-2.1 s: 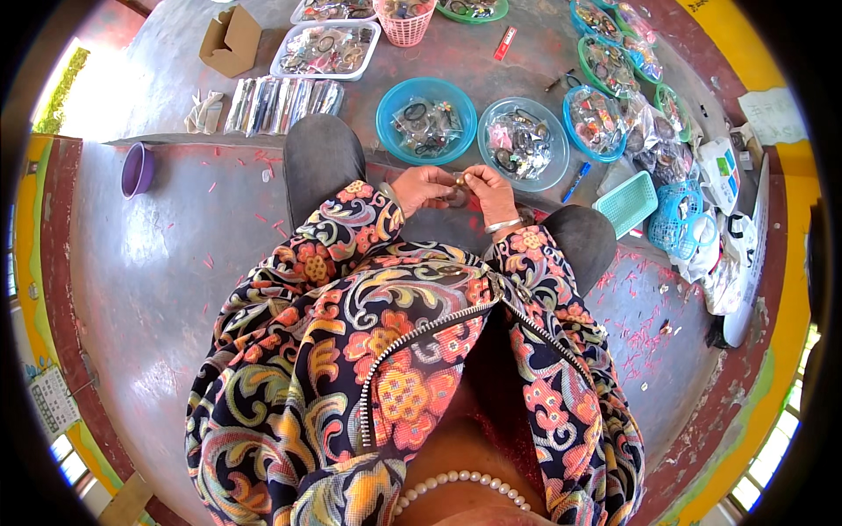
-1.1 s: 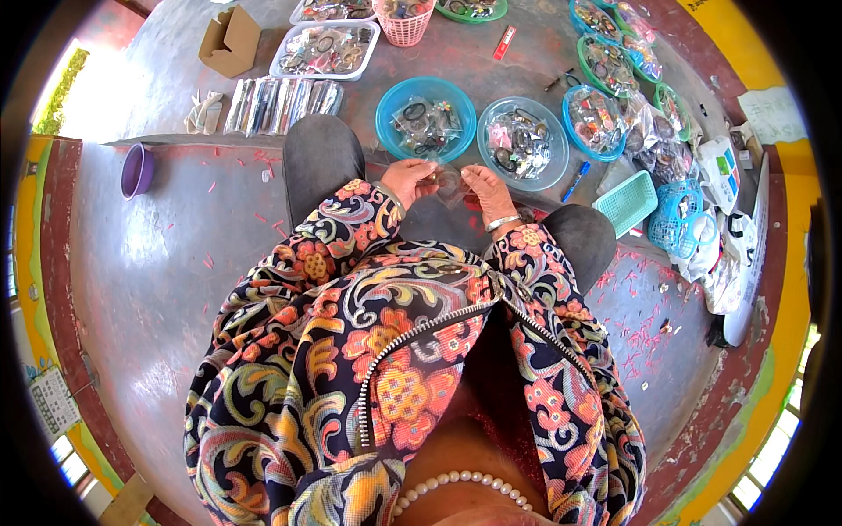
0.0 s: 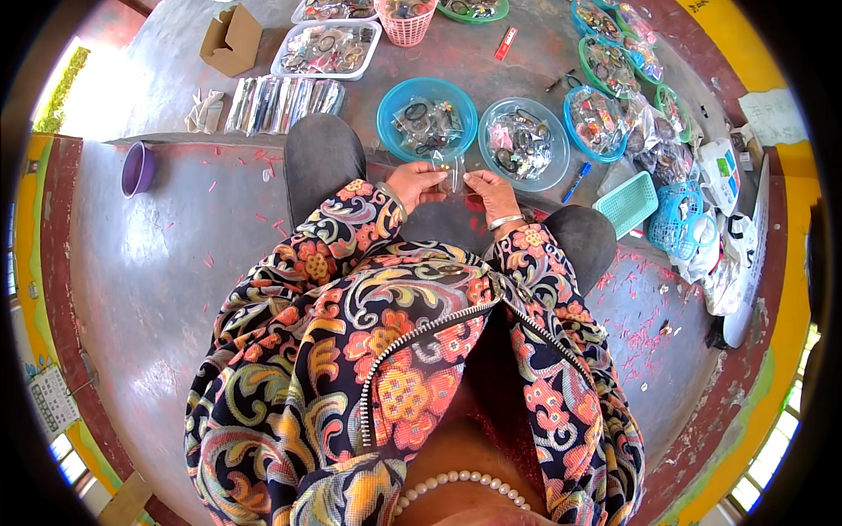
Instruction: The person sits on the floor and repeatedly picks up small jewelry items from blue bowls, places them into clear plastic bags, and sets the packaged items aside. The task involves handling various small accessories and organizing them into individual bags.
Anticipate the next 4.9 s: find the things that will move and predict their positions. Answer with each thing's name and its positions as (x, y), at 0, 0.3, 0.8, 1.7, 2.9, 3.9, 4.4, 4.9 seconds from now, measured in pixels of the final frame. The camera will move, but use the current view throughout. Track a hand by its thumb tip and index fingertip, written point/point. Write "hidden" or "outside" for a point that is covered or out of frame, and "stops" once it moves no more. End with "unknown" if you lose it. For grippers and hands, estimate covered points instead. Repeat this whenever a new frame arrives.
clear packet with thin brown hair tie: (449, 175) (450, 182) (457, 190) (455, 196) (452, 193) (452, 178) (457, 177) (437, 135)
left hand: (441, 173)/(443, 171) (443, 174)/(447, 173) (450, 187)/(452, 186) (448, 188)/(450, 186) (446, 194)/(446, 190) (437, 170)/(443, 173) (440, 173)/(445, 174) (421, 134)/(429, 135)
right hand: (466, 176)/(465, 178) (460, 184)/(459, 186) (462, 182)/(461, 180) (469, 176)/(469, 175) (466, 184)/(465, 181) (469, 176)/(468, 174) (473, 174)/(471, 170) (486, 169)/(480, 169)

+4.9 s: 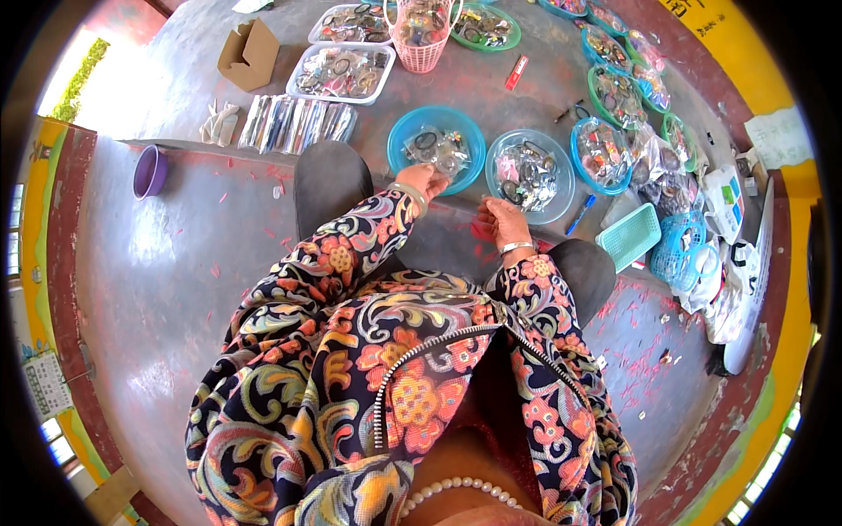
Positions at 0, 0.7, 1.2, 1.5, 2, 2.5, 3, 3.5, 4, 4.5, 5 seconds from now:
clear packet with black hair tie and yellow charm: hidden hidden hidden hidden hidden hidden hidden hidden (518, 208) (526, 194) (458, 217)
left hand: (429, 164)/(437, 165) (447, 164)/(454, 176) (430, 139)/(431, 141) (433, 137)/(436, 139) (404, 141)/(404, 149) (432, 169)/(432, 160) (427, 162)/(427, 158) (455, 198)/(461, 202) (440, 229)/(442, 234) (438, 226)/(437, 230) (444, 201)/(450, 203)
right hand: (491, 201)/(486, 201) (486, 211)/(480, 211) (480, 217)/(472, 217) (477, 219)/(470, 220) (475, 217)/(468, 218) (476, 218)/(470, 221) (485, 215)/(479, 216) (542, 200)/(545, 200) (519, 212)/(528, 208) (528, 187)/(525, 187) (486, 211)/(482, 209)

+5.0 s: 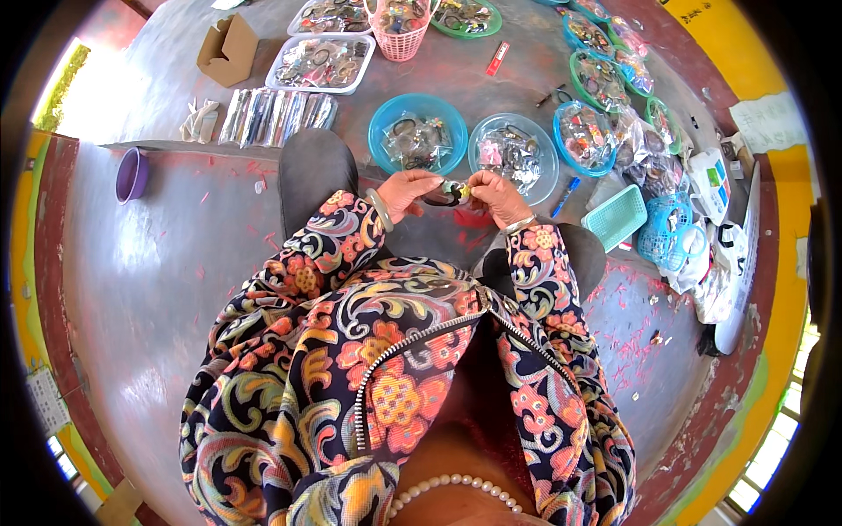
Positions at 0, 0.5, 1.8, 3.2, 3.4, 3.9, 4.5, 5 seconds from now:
clear packet with black hair tie and yellow charm: (449, 193) (446, 194) (446, 201) (443, 202) (443, 200) (435, 183) (446, 151) (429, 152)
left hand: (434, 178)/(440, 180) (436, 177)/(444, 183) (445, 201)/(450, 194) (440, 189)/(445, 191) (439, 186)/(444, 189) (427, 171)/(431, 174) (426, 179)/(433, 184) (433, 186)/(440, 192)
right hand: (476, 187)/(472, 185) (474, 182)/(468, 182) (465, 186)/(460, 185) (459, 187)/(455, 185) (461, 184)/(455, 184) (451, 194)/(449, 195) (461, 152)/(460, 150) (527, 160)/(523, 158)

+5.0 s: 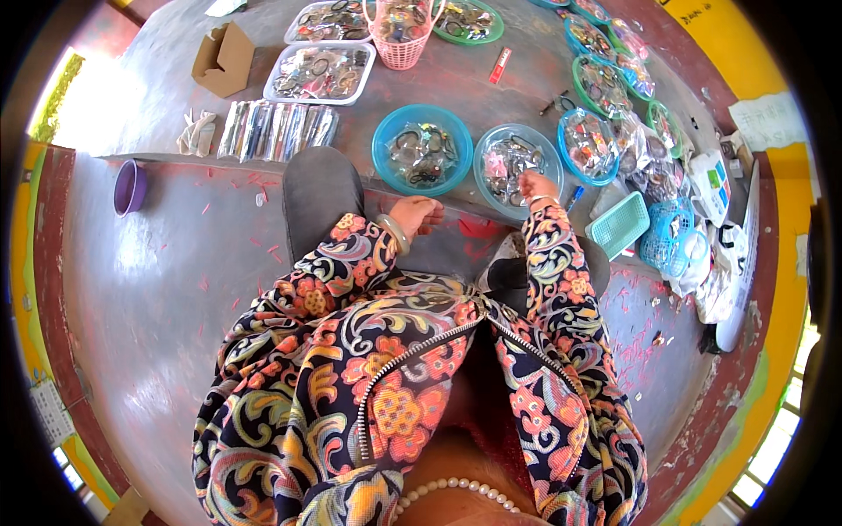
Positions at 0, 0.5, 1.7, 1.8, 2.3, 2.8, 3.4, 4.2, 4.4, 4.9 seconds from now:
clear packet with dark hair tie: hidden (528, 173) (433, 188) (436, 189) (441, 196) (445, 204) (446, 213) stops
left hand: (433, 201)/(440, 207) (426, 204)/(433, 209) (427, 186)/(435, 185) (428, 183)/(437, 184) (430, 184)/(445, 192) (441, 195)/(446, 199) (443, 231)/(442, 225) (438, 201)/(440, 193) (439, 200)/(441, 197) (437, 195)/(439, 198)
right hand: (525, 171)/(521, 169) (543, 166)/(532, 167) (469, 206)/(462, 206) (464, 205)/(459, 205) (454, 213)/(449, 219) (457, 209)/(455, 211) (460, 203)/(457, 202) (451, 220)/(447, 220) stops

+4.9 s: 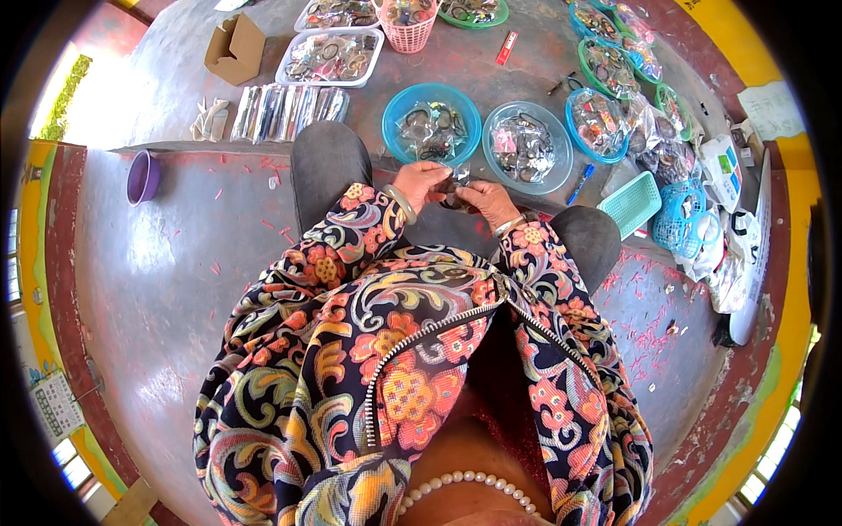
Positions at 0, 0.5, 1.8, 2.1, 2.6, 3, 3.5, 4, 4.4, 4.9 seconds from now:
clear packet with dark hair tie: (454, 188) (452, 194) (436, 145) (442, 144) (442, 144) (442, 144) (442, 144) hidden hidden hidden
clear packet with knotted black hair tie and beads: hidden hidden hidden hidden hidden (530, 151) (531, 150) (433, 153) (443, 148) (472, 171)
left hand: (447, 169)/(448, 172) (458, 188)/(456, 182) (426, 146)/(429, 148) (430, 156)/(428, 159) (437, 162)/(442, 168) (440, 172)/(445, 178) (442, 174)/(445, 180) (425, 123)/(447, 139) (441, 154)/(447, 138) (465, 180)/(472, 168)
right hand: (461, 190)/(459, 195) (470, 182)/(467, 184) (487, 175)/(481, 174) (485, 179)/(480, 178) (506, 171)/(503, 170) (515, 170)/(517, 162) (521, 164)/(530, 155) (473, 192)/(456, 166) (483, 173)/(489, 155) (479, 173)/(477, 173)

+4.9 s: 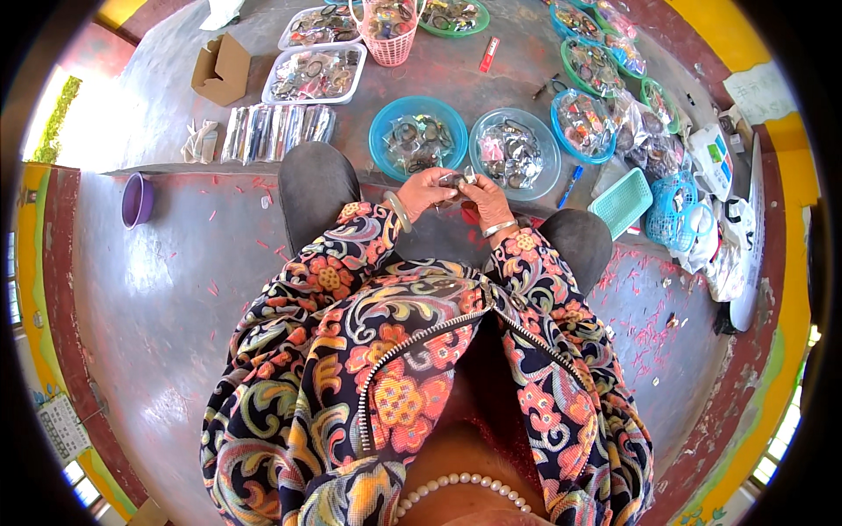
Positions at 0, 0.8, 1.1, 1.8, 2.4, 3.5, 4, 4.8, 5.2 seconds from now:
clear packet with knotted black hair tie and beads: (457, 180) (455, 192) (449, 199) (445, 198) (449, 198) (450, 191) (450, 202) (441, 192) (436, 190)
left hand: (450, 190)/(456, 178) (444, 183)/(447, 183) (448, 189)/(451, 189) (446, 195)/(448, 191) (448, 186)/(452, 187) (443, 176)/(444, 175) (448, 185)/(453, 190) (431, 170)/(431, 172) (422, 168)/(426, 173)
right hand: (463, 182)/(462, 181) (474, 175)/(476, 178) (464, 181)/(466, 182) (457, 192)/(458, 188) (464, 181)/(461, 182) (466, 181)/(460, 184) (462, 183)/(458, 185) (454, 192)/(453, 194) (454, 194)/(452, 196)

